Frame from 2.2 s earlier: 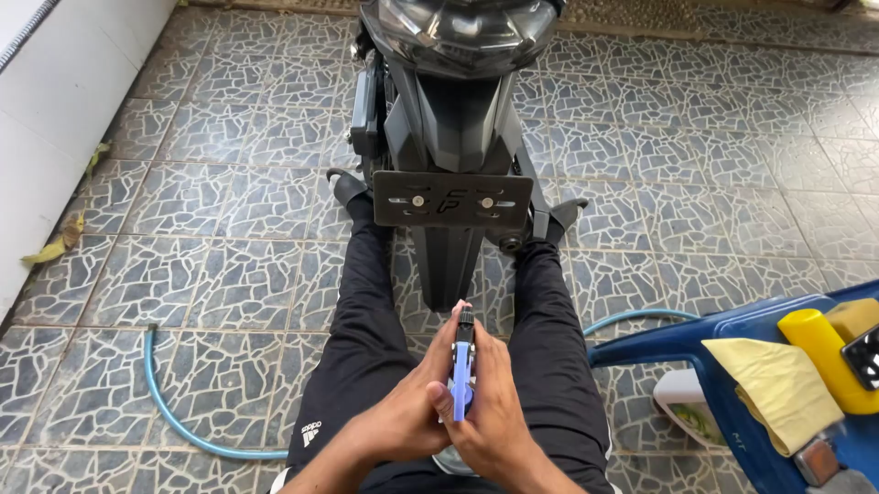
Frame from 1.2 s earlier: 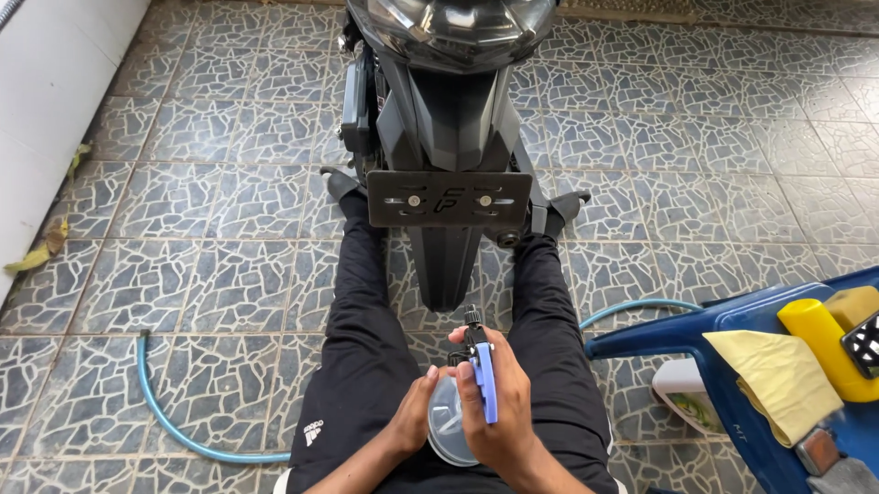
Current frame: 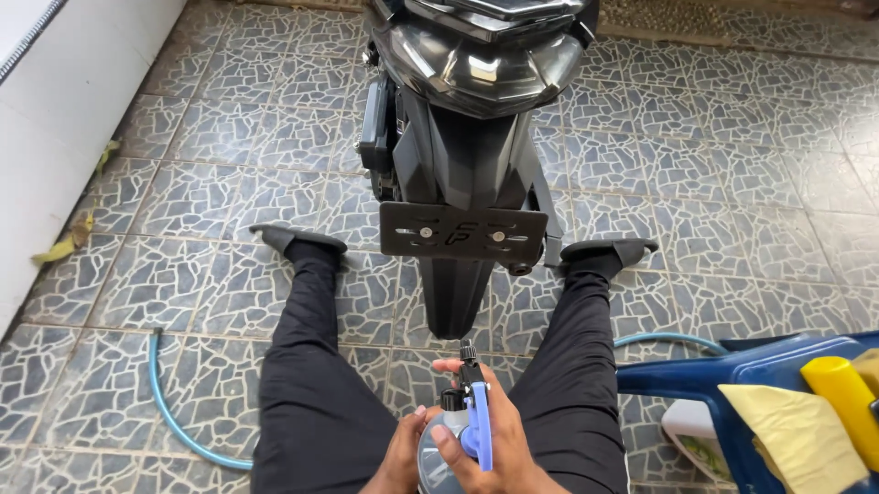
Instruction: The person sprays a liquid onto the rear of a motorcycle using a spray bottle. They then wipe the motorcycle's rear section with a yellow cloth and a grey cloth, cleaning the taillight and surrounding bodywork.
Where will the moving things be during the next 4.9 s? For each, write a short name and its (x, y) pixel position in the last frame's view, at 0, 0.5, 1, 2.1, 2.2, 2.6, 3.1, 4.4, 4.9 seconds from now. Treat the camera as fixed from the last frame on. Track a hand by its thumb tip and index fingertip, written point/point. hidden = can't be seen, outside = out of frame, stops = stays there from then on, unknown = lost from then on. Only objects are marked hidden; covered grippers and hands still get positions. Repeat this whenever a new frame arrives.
clear spray bottle with blue trigger head: (453, 439) (432, 431) (442, 441) (461, 449) (461, 448) (467, 447) (473, 447) (435, 452) (444, 450)
right hand: (439, 434)/(445, 364) (419, 412)/(425, 371) (427, 427)/(433, 384) (454, 435)/(466, 387) (461, 433)/(468, 412) (466, 430)/(474, 406) (476, 433)/(484, 389) (415, 446)/(422, 412) (433, 433)/(440, 420)

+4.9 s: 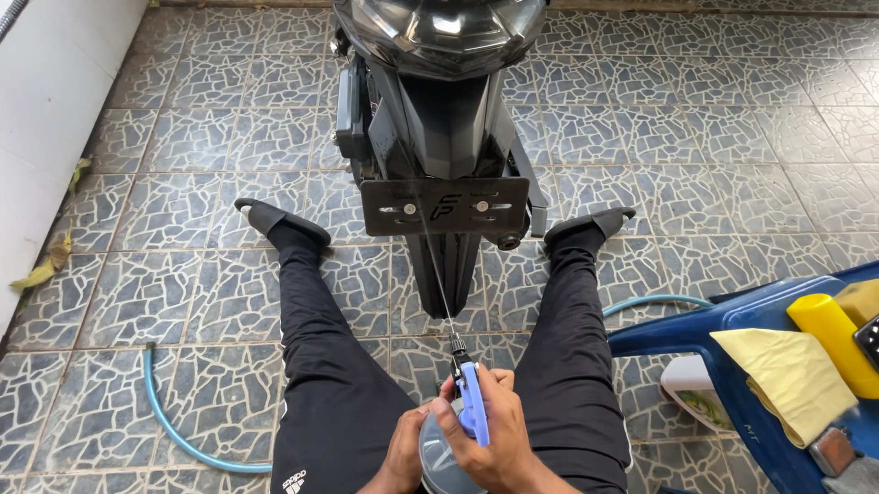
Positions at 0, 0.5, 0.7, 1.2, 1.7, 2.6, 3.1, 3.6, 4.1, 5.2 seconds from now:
clear spray bottle with blue trigger head: (448, 428) (458, 426) (460, 426) (472, 424) (475, 421) (455, 423) (447, 427) (461, 428) (466, 430) (469, 432)
left hand: (427, 412)/(447, 431) (434, 404)/(452, 428) (435, 407)/(453, 421) (449, 403)/(461, 426) (450, 400)/(470, 419) (426, 405)/(450, 413) (417, 408)/(444, 411) (427, 404)/(450, 410) (436, 402)/(459, 412) (434, 409)/(462, 420)
right hand: (437, 409)/(443, 397) (453, 399)/(451, 367) (454, 400)/(454, 361) (471, 397)/(472, 367) (472, 397)/(476, 350) (445, 383)/(442, 345) (427, 383)/(430, 373) (445, 372)/(449, 366) (459, 372)/(464, 370) (449, 345)/(438, 338)

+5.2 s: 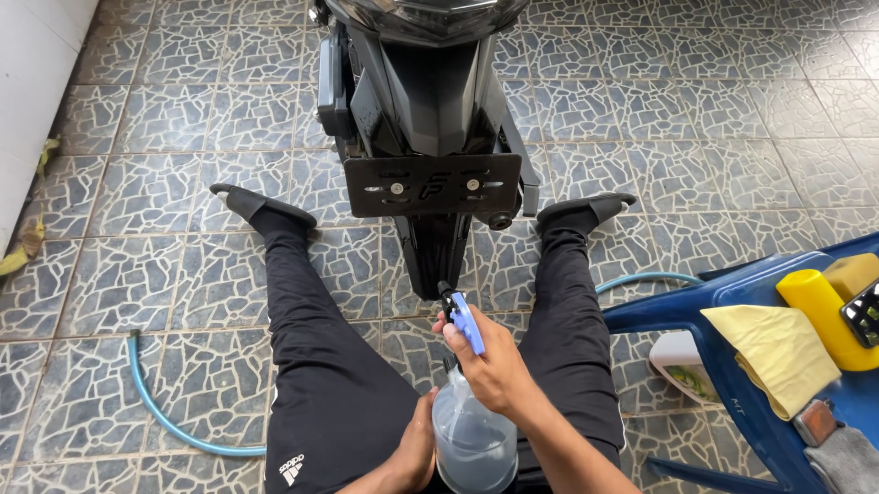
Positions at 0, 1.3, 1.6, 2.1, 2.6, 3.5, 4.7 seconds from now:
clear spray bottle with blue trigger head: (470, 414) (484, 406) (476, 411) (468, 412) (456, 414) (454, 415) (482, 430)
left hand: (433, 393)/(462, 402) (443, 384)/(482, 397) (462, 403)/(466, 399) (439, 387)/(462, 418) (468, 414)/(437, 394) (471, 408)/(436, 403) (496, 424)/(451, 413)
right hand: (450, 330)/(438, 323) (501, 359)/(479, 315) (494, 398)/(471, 343) (481, 407)/(466, 346) (465, 409)/(453, 347) (461, 413)/(451, 347) (496, 444)/(481, 389)

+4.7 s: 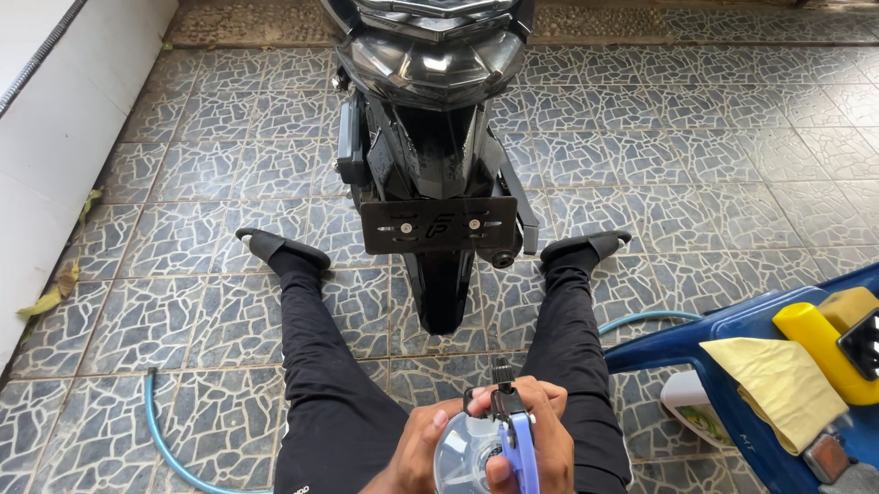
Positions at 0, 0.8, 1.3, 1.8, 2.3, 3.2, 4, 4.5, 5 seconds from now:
clear spray bottle with blue trigger head: (477, 447) (493, 447) (484, 449) (477, 449) (470, 423) (461, 374) (475, 363) (479, 346) (478, 311)
left hand: (493, 446)/(444, 427) (472, 362)/(520, 351) (507, 377)/(480, 384) (511, 377)/(525, 385) (500, 317)/(532, 340) (474, 255)/(514, 284) (483, 205)/(525, 244) (475, 182)/(505, 209) (469, 148)/(517, 191)
right hand: (486, 457)/(477, 410) (524, 452)/(507, 379) (484, 457)/(508, 380) (482, 458)/(507, 378) (478, 396)/(487, 333) (465, 319)/(468, 280) (473, 284)/(472, 252) (471, 240)/(467, 237) (478, 211)/(468, 227)

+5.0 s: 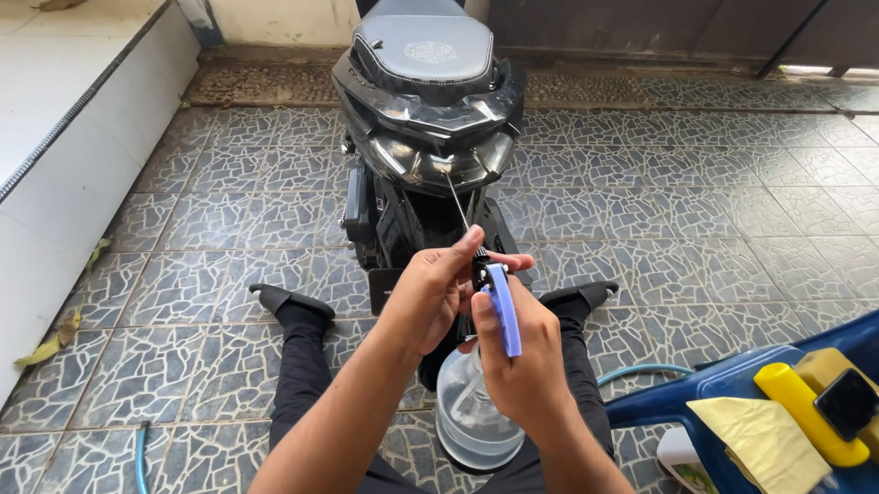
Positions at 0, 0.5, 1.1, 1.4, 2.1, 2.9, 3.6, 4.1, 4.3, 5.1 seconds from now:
clear spray bottle with blue trigger head: (477, 392) (476, 377) (528, 383) (512, 390) (496, 394) (488, 400) (481, 388) (476, 379) stops
left hand: (470, 231)/(514, 269) (475, 234)/(517, 260) (502, 216)/(546, 221) (495, 217)/(534, 235) (496, 226)/(534, 256) (492, 248)/(548, 276) (492, 246)/(540, 280) (495, 251)/(534, 288) (492, 255)/(518, 286) (467, 254)/(527, 266)
right hand: (478, 297)/(467, 306) (487, 273)/(479, 288) (527, 257)/(499, 258) (509, 268)/(492, 283) (497, 280)/(479, 277) (502, 299)/(492, 316) (494, 302)/(488, 306) (492, 311)/(488, 294) (490, 313)/(488, 284) (497, 308)/(484, 317)

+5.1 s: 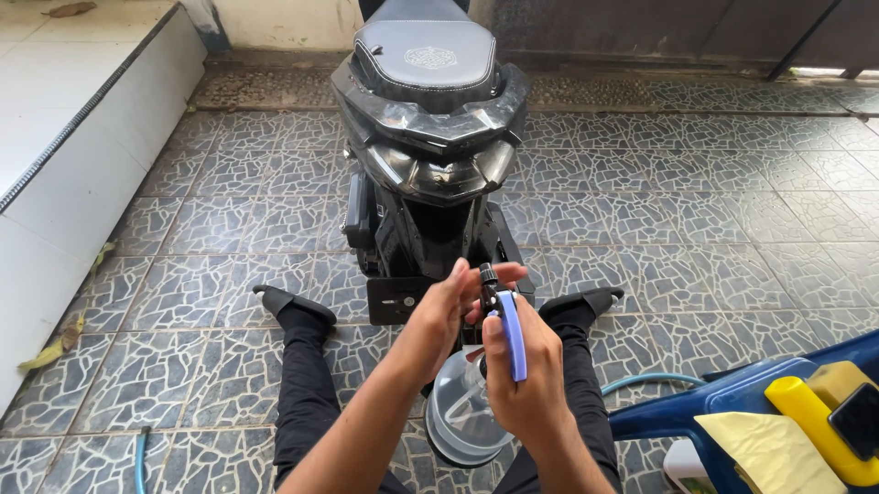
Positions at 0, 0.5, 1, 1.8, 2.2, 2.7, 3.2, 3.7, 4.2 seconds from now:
clear spray bottle with blue trigger head: (470, 392) (474, 410) (492, 390) (474, 397) (425, 423) (393, 405) (441, 458) (447, 474) (520, 483)
left hand: (462, 263)/(525, 275) (493, 490)/(464, 380) (491, 460)/(466, 365) (482, 464)/(452, 373) (447, 480)/(443, 410) (410, 458)/(418, 379) outside/(441, 427) outside/(440, 443) outside/(506, 431)
right hand: (492, 321)/(479, 329) (486, 323)/(465, 316) (521, 319)/(500, 318) (470, 336)/(466, 308) (391, 363)/(416, 331) (367, 337)/(391, 318) (437, 400)/(433, 403) (428, 424)/(430, 414) outside/(557, 445)

